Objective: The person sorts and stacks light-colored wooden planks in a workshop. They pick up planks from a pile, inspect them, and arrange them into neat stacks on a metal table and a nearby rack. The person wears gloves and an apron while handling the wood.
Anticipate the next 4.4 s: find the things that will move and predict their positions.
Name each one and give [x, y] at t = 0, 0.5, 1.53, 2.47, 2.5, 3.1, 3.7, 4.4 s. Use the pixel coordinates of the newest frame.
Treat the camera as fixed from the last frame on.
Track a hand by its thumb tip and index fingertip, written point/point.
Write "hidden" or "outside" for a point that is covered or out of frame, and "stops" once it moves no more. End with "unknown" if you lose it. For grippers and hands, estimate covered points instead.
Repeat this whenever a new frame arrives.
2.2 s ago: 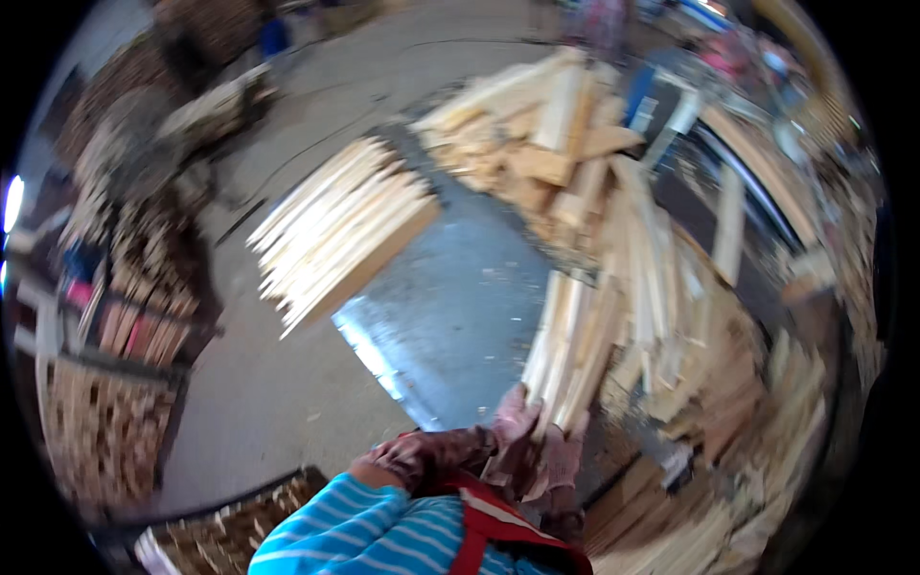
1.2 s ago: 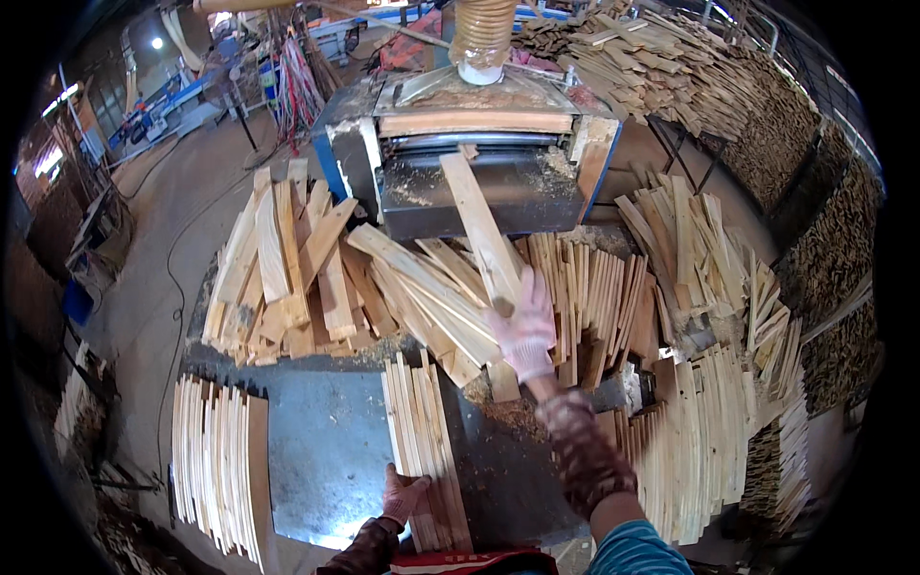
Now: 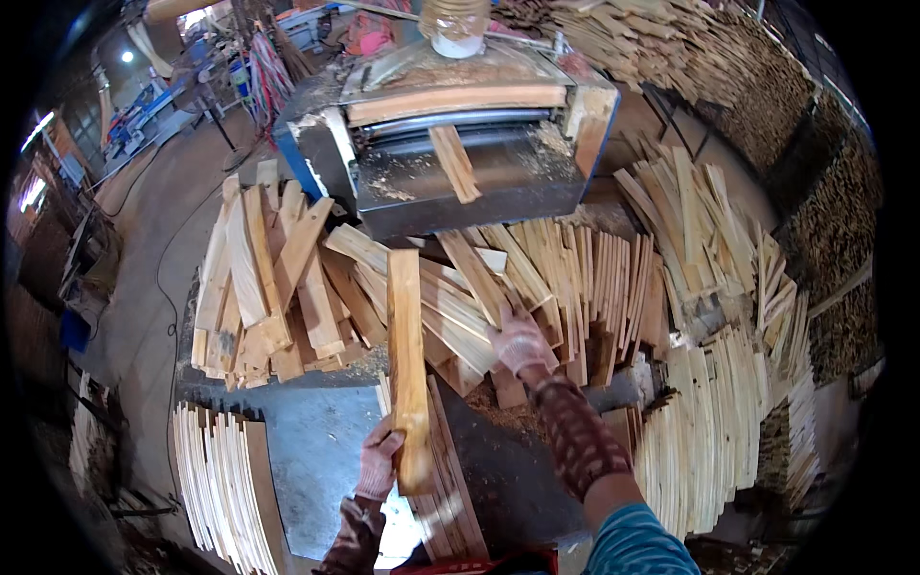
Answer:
golden-brown wooden plank: [408, 367] [372, 185] [348, 80] stops
tan wooden plank: [474, 277] [495, 331] [464, 363] [377, 426] [361, 440] [404, 474] hidden hidden
pinkish streaked wooden plank: [454, 162] [454, 162] [454, 162] [494, 404] [496, 399] [454, 378] [368, 303] [218, 292]
left hand: [409, 430]/[411, 412] [363, 219]/[372, 207] [461, 406]/[466, 381] [386, 488]/[380, 455] [383, 496]/[374, 463] [408, 475]/[404, 464] [401, 463]/[386, 451] [204, 320]/[218, 314]
right hand: [501, 332]/[518, 304] [507, 417]/[532, 384] [514, 366]/[516, 352] [501, 475]/[536, 441] [497, 473]/[533, 438] [488, 461]/[512, 423] [425, 418]/[433, 378] [499, 331]/[529, 289]

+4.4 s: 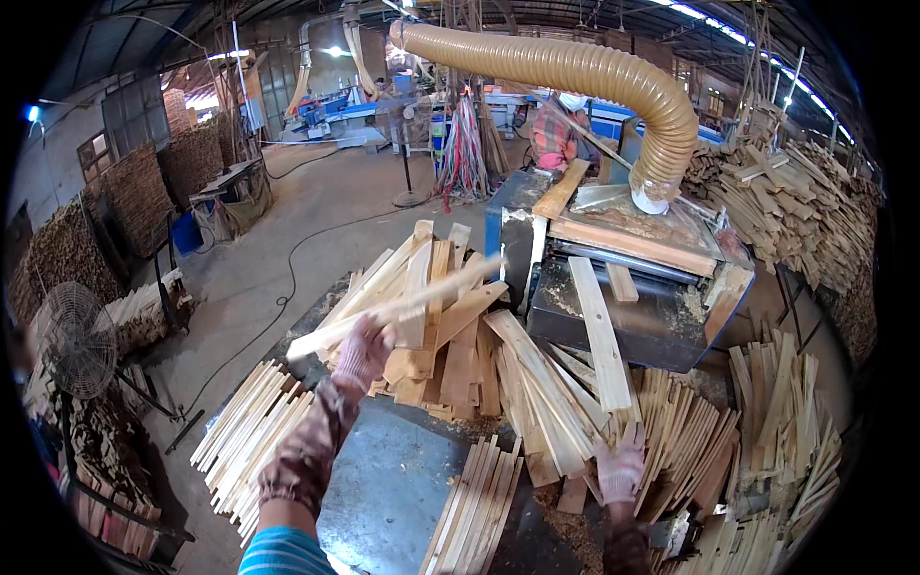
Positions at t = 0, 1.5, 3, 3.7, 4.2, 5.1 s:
pinkish streaked wooden plank: [395, 306] [401, 286] stops
pale knotted wooden plank: [599, 333] [601, 351] [491, 475] [527, 479] [545, 461] [340, 491]
pale pinkish wooden plank: [621, 282] [627, 323] [569, 459] [560, 469] [565, 463] [349, 494]
light tan wooden plank: hidden [629, 293] [629, 293] [629, 293] [629, 293] [602, 326]
left hand: [375, 319]/[388, 322] [603, 408]/[606, 405] [453, 533]/[469, 539] [493, 541]/[495, 541] [513, 545]/[516, 524] [306, 560]/[300, 545]
right hand: [598, 445]/[635, 421] [647, 363]/[642, 367] [557, 557]/[564, 554] [507, 558]/[533, 545] [502, 561]/[504, 551] [597, 395]/[622, 385]

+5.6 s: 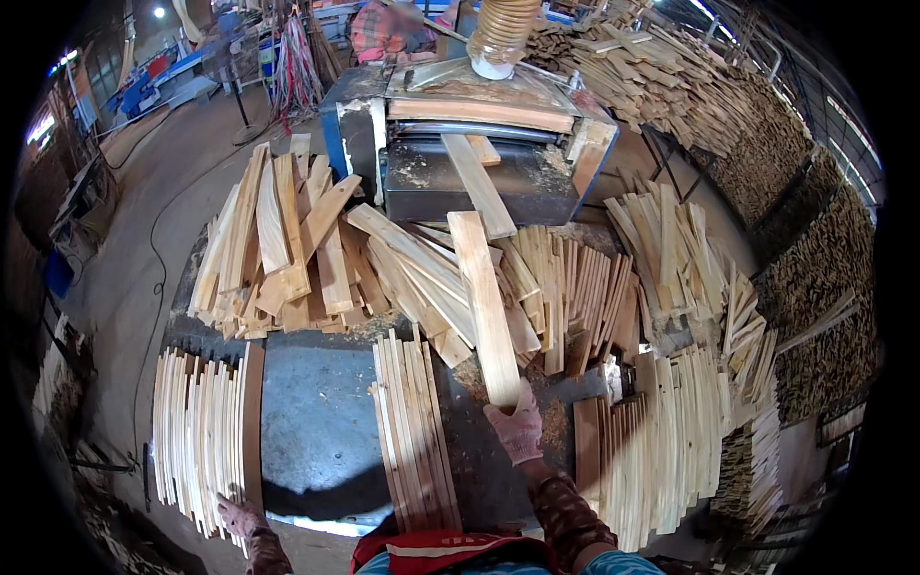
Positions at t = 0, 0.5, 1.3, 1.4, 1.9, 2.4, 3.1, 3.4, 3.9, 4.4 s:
light tan wooden plank: [484, 309] [436, 319] [369, 352] [370, 353] [326, 376] [252, 445] [246, 448] [246, 448] [246, 448] hidden
pale wooden plank: [479, 184] [479, 184] [430, 244] [423, 275] [329, 379] [262, 445] [262, 456] stops
orange-streaked wooden plank: [483, 149] [483, 149] [483, 149] [483, 149] [483, 149] [473, 190] [483, 379] [482, 374] [478, 416] [476, 415]
left hand: [240, 501]/[218, 496] [301, 456]/[295, 436] [368, 390]/[396, 388] [370, 388]/[398, 386] [353, 464]/[343, 444] [275, 506]/[267, 508] [258, 504]/[237, 486] [266, 496]/[234, 472] [380, 442]/[353, 425] [407, 433]/[376, 419]
right hand: [488, 409]/[523, 380] [426, 439]/[452, 412] [441, 338]/[464, 305] [438, 385]/[455, 347] [427, 411]/[433, 373] [491, 268]/[514, 232] [492, 449]/[510, 426] [471, 436]/[507, 406] [460, 496]/[478, 467] [466, 495]/[480, 474]

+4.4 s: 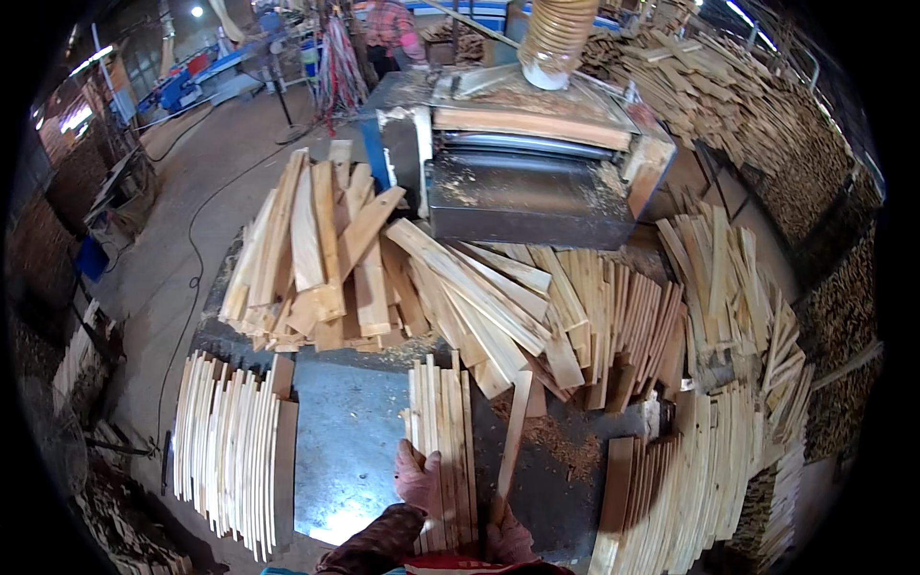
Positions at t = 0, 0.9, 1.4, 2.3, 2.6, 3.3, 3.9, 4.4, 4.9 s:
orange-streaked wooden plank: [510, 446] [492, 451] [482, 471] stops
yellowish grained wooden plank: hidden [469, 285] [462, 282] [472, 397] [448, 384] [399, 415] stops
light tan wooden plank: hidden hidden hidden [470, 334] [470, 334] [470, 334] [471, 328] [446, 370] [433, 369]
pale knotted wooden plank: hidden hidden [480, 278] [480, 278] [480, 278] [480, 278] [480, 278] [468, 281] [475, 310]
left hand: [437, 457]/[408, 441] [441, 452]/[412, 438] [434, 462]/[400, 446] [458, 441]/[434, 414] [482, 445]/[464, 413] [399, 478]/[399, 452] [426, 464]/[400, 440] [443, 428]/[435, 411] [418, 418]/[424, 421]
right hand: [489, 522]/[507, 501] [481, 525]/[490, 512] [526, 342]/[544, 315] [522, 454]/[516, 454] [486, 489]/[488, 470] [486, 477]/[500, 455] [486, 408]/[508, 374] [513, 331]/[524, 303] [517, 395]/[537, 365]

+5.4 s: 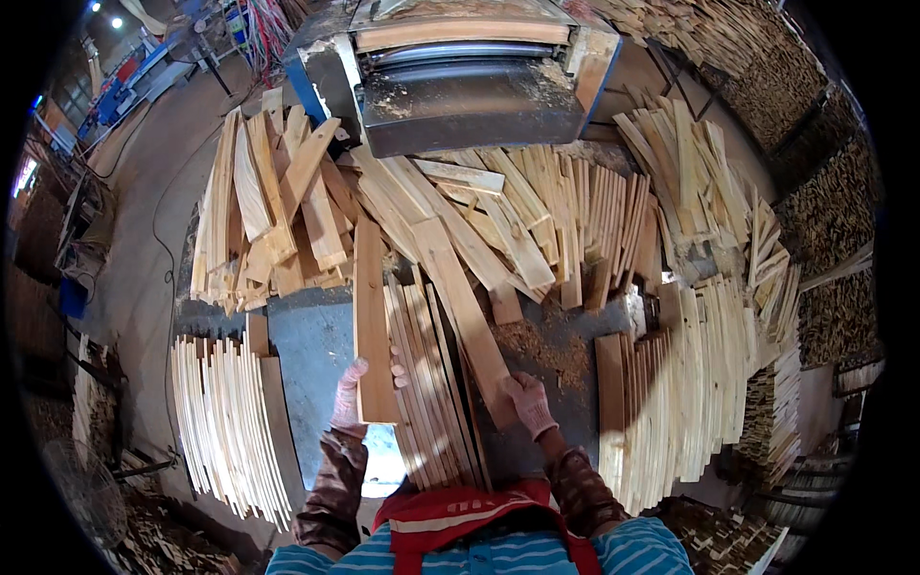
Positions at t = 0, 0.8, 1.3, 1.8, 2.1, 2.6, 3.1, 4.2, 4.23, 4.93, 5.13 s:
light tan wooden plank: [372, 316] [376, 368] hidden hidden hidden hidden hidden hidden hidden hidden hidden
pale knotted wooden plank: [464, 319] [502, 397] [483, 372] stops
short tan wooden plank: [395, 227] [395, 227] [393, 209] [397, 219] [395, 251] [370, 283] [357, 286] [285, 419] stops
long yellowish wooden plank: [448, 227] [448, 227] [442, 214] [466, 227] [491, 326] [477, 377] [483, 349] stops
whitish rough wooden plank: [460, 175] [460, 175] [460, 175] [460, 175] [460, 175] [460, 175] [460, 175] [460, 175] [460, 175] [417, 174] [427, 191]
left hand: [360, 364]/[387, 348] [391, 416]/[379, 403] [424, 242]/[416, 239] [408, 275]/[412, 273] [395, 332]/[400, 325] [384, 357]/[386, 346] [383, 356]/[396, 352] [296, 473]/[292, 485] [295, 476]/[289, 485] [290, 469]/[270, 465] [302, 430]/[280, 427]
right hand: [507, 379]/[505, 379] [524, 454]/[518, 464] [490, 323]/[498, 310] [502, 302]/[492, 305] [500, 427]/[503, 411] [482, 354]/[487, 331] [433, 278]/[438, 237] [505, 371]/[511, 359] [502, 346]/[508, 331] [482, 211]/[499, 190] [471, 245]/[495, 228]

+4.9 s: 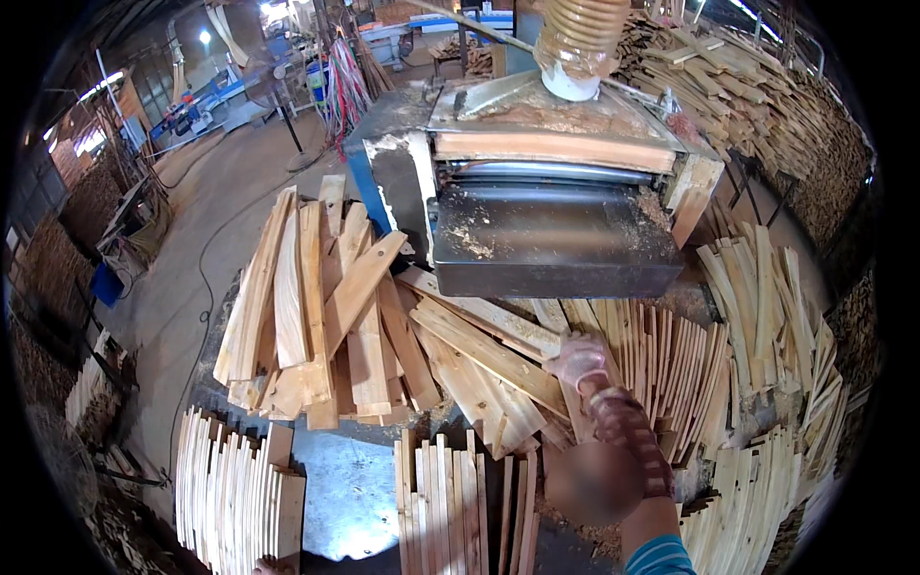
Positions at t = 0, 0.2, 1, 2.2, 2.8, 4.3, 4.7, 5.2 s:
whitish rough wooden plank: [482, 312] [492, 341] [423, 416] [392, 491] [395, 510] stops
knotty tan wooden plank: [489, 355] [489, 355] [489, 355] [512, 382] [524, 404] [442, 461] [467, 506] [481, 496]
knotty yellowish wooden plank: hidden hidden hidden [470, 390] [470, 390] [496, 425] [500, 529] [536, 528]
left hand: [285, 566]/[264, 556] [307, 542]/[284, 532] [416, 526]/[414, 499] outside/[399, 567] [416, 562]/[398, 542] [452, 536]/[457, 518] [477, 568]/[479, 550] outside/[457, 570]
right hand: [549, 364]/[570, 339] [533, 412]/[561, 388] [514, 404]/[533, 372] [563, 406]/[581, 372] [565, 436]/[539, 440] [550, 463]/[548, 458] [515, 556]/[518, 552] [544, 551]/[540, 541]

